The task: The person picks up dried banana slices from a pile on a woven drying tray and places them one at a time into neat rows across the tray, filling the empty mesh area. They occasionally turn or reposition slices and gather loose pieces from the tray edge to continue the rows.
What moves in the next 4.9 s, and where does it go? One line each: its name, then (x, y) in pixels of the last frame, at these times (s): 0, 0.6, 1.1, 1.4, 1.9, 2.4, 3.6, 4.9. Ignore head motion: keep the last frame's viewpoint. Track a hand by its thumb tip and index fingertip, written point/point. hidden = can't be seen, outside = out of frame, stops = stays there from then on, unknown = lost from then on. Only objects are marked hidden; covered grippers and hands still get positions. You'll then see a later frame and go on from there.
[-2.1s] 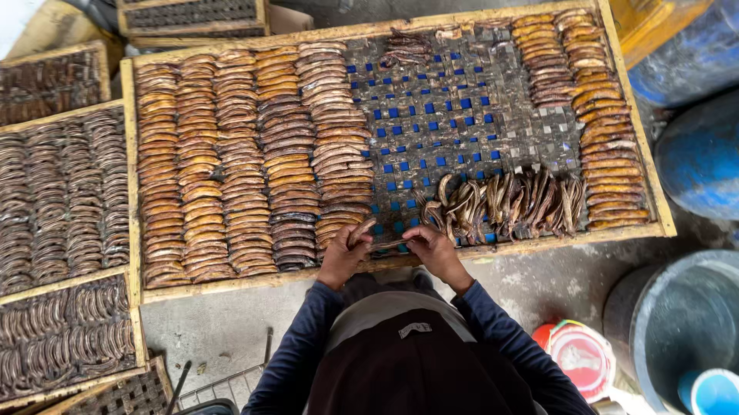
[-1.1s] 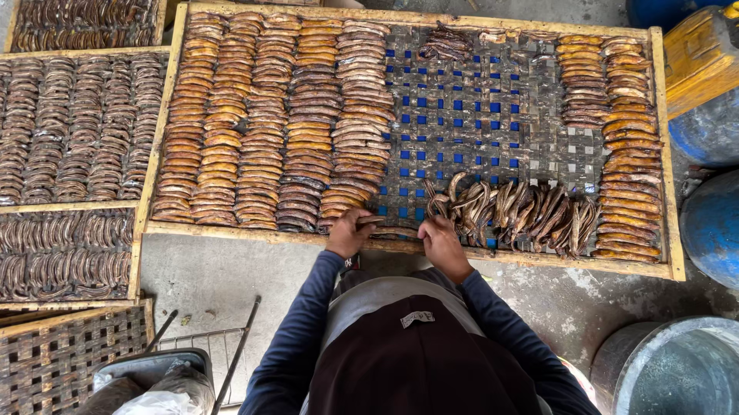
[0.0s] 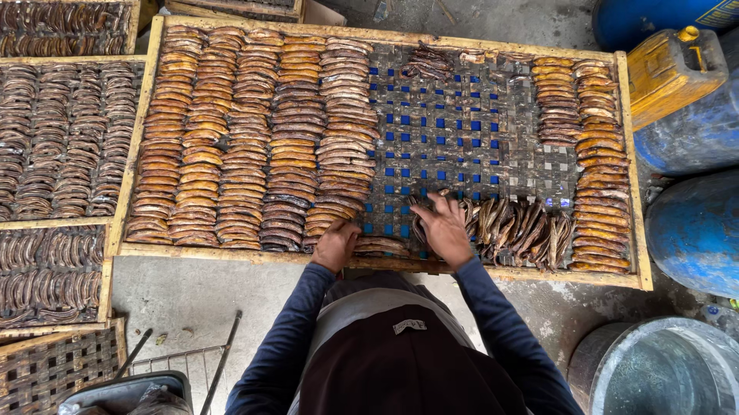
dried banana slice: (418, 205) (390, 209) (382, 215) (390, 222) (391, 212) (386, 232) (379, 231) (379, 231)
left hand: (356, 234)/(359, 230) (387, 214)/(391, 202) (369, 213)/(367, 206) (373, 217)/(369, 210) (378, 212)/(382, 209) (373, 225)/(373, 220) (357, 198)/(369, 206) (364, 212)/(363, 209)
right hand: (424, 221)/(417, 211) (397, 207)/(391, 204) (407, 228)/(400, 215) (415, 220)/(414, 219) (397, 222)/(398, 218) (405, 231)/(400, 222) (381, 214)/(371, 208) (445, 199)/(436, 196)

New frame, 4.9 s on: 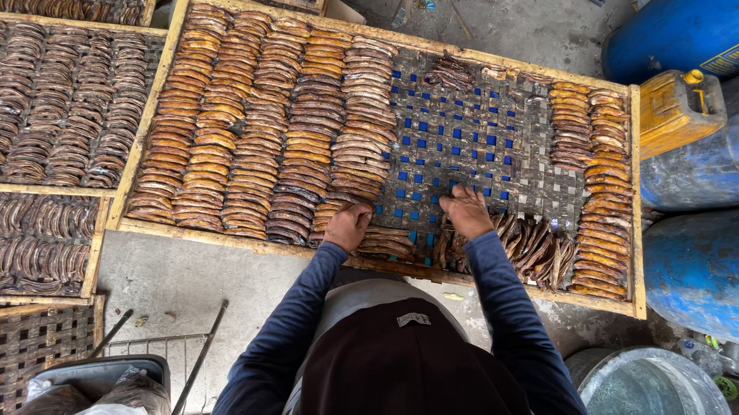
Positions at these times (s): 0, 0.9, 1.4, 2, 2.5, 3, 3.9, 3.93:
left hand: (368, 214)/(367, 210) (368, 221)/(370, 220) (367, 216)/(369, 212) (391, 219)/(389, 208) (376, 216)/(373, 213) (373, 214)/(376, 210) (382, 212)/(383, 206) (382, 212)/(383, 206)
right hand: (450, 209)/(440, 205) (399, 228)/(394, 221) (445, 233)/(448, 228) (391, 208)/(390, 210) (400, 222)/(399, 218) (473, 230)/(461, 224) (397, 213)/(397, 202) (397, 214)/(398, 204)

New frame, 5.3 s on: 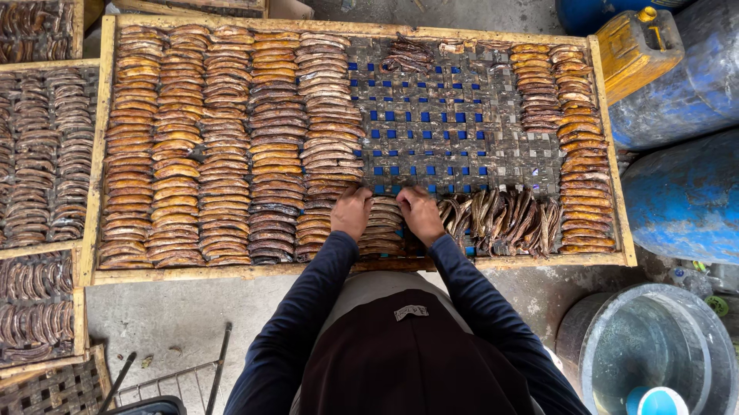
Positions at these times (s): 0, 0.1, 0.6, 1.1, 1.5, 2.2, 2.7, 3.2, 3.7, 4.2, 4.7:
dried banana slice: hidden hidden hidden (388, 183) (383, 191) (391, 198) hidden hidden hidden hidden hidden
left hand: (370, 199)/(369, 192) (366, 197)/(366, 194) (359, 202)/(366, 192) (354, 198)/(359, 185) (366, 199)/(370, 183) (372, 202)/(375, 194) (377, 192)/(385, 188) (373, 193)/(376, 189) (379, 185)/(375, 167) (368, 189)/(363, 182) (365, 193)/(363, 186)
right hand: (400, 201)/(400, 197) (398, 203)/(398, 200) (447, 198)/(455, 194) (410, 173)/(406, 169) (395, 191)/(395, 187) (420, 218)/(422, 215) (410, 189)/(404, 183) (404, 191)/(407, 185) (381, 184)/(388, 169) (395, 188)/(397, 182) (420, 198)/(416, 196)

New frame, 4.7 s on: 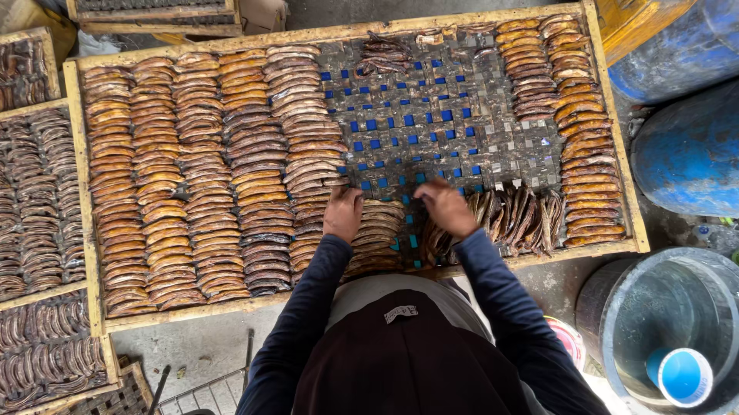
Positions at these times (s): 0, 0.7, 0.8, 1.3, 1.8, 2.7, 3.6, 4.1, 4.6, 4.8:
dried banana slice: hidden (428, 213) (410, 203) (378, 192) (383, 192) (383, 192) hidden hidden hidden hidden
dried banana slice: hidden hidden hidden hidden hidden (442, 218) (431, 233) (427, 233) (391, 186) (376, 168)
left hand: (361, 198)/(358, 191) (417, 222)/(421, 207) (409, 211)/(412, 205) (361, 188)/(365, 177) (359, 198)/(366, 187) (437, 230)/(433, 224) (358, 188)/(356, 180) (411, 217)/(410, 203) (382, 193)/(378, 187) (370, 178)/(367, 168)
right hand: (417, 197)/(413, 195) (431, 205)/(430, 201) (415, 194)/(413, 190) (394, 190)/(395, 187) (421, 196)/(419, 192) (452, 212)/(457, 205) (430, 182)/(426, 178) (434, 224)/(432, 217) (392, 179)/(389, 173) (382, 161)/(379, 153)

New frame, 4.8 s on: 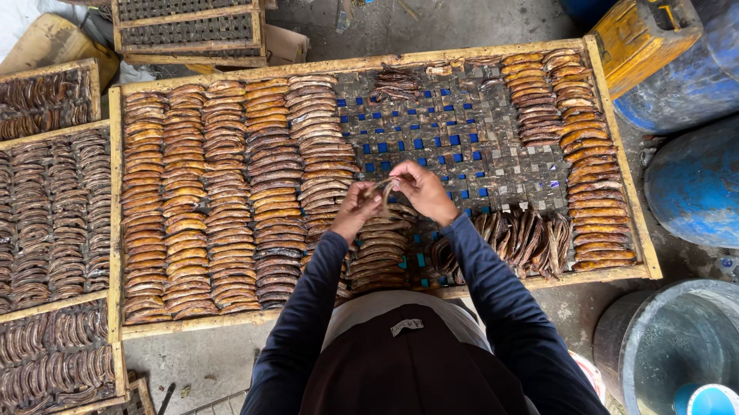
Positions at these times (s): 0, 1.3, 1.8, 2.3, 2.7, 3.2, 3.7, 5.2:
dried banana slice: hidden hidden hidden hidden hidden (404, 207) (386, 189) hidden
left hand: (381, 198)/(378, 188) (367, 195)/(367, 189) (375, 217)/(375, 212) (420, 240)/(420, 235) (415, 236)/(416, 231) (394, 195)/(408, 199) (370, 185)/(370, 181) (366, 174)/(364, 168)
right hand: (392, 181)/(390, 174) (400, 191)/(402, 186) (482, 216)/(475, 208) (445, 236)/(450, 224) (453, 224)/(454, 219) (414, 205)/(419, 199) (402, 187)/(400, 181) (396, 173)/(398, 167)

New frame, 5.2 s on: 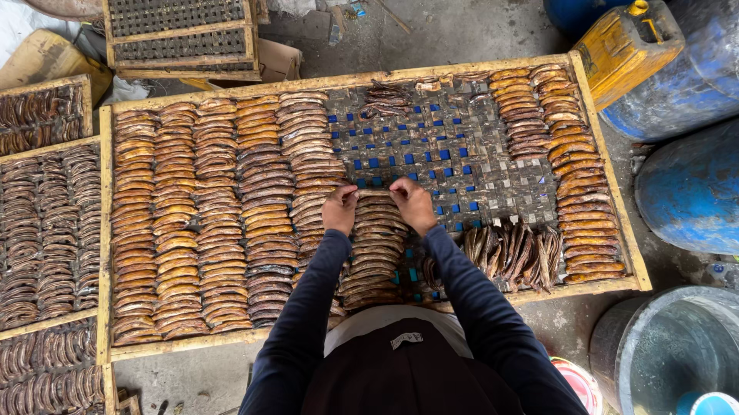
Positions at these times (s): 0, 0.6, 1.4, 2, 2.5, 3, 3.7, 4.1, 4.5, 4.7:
dried banana slice: hidden hidden (389, 228) (377, 197) (370, 189) (370, 189) (374, 182) stops
left hand: (359, 187)/(356, 182) (362, 209)/(361, 205) (387, 217)/(388, 212) (367, 186)/(363, 184) (355, 190)/(352, 188) (345, 203)/(343, 199) (329, 301)/(306, 293) (330, 300)/(305, 294) (332, 302)/(306, 298) (339, 306)/(312, 301)
right hand: (388, 187)/(390, 181) (434, 244)/(429, 234) (396, 238)/(395, 224) (383, 206)/(385, 191) (381, 184)/(381, 180) (393, 181)/(394, 178) (394, 164)/(386, 152) (390, 170)/(382, 157) (391, 157)/(387, 145) (395, 123)/(395, 110)

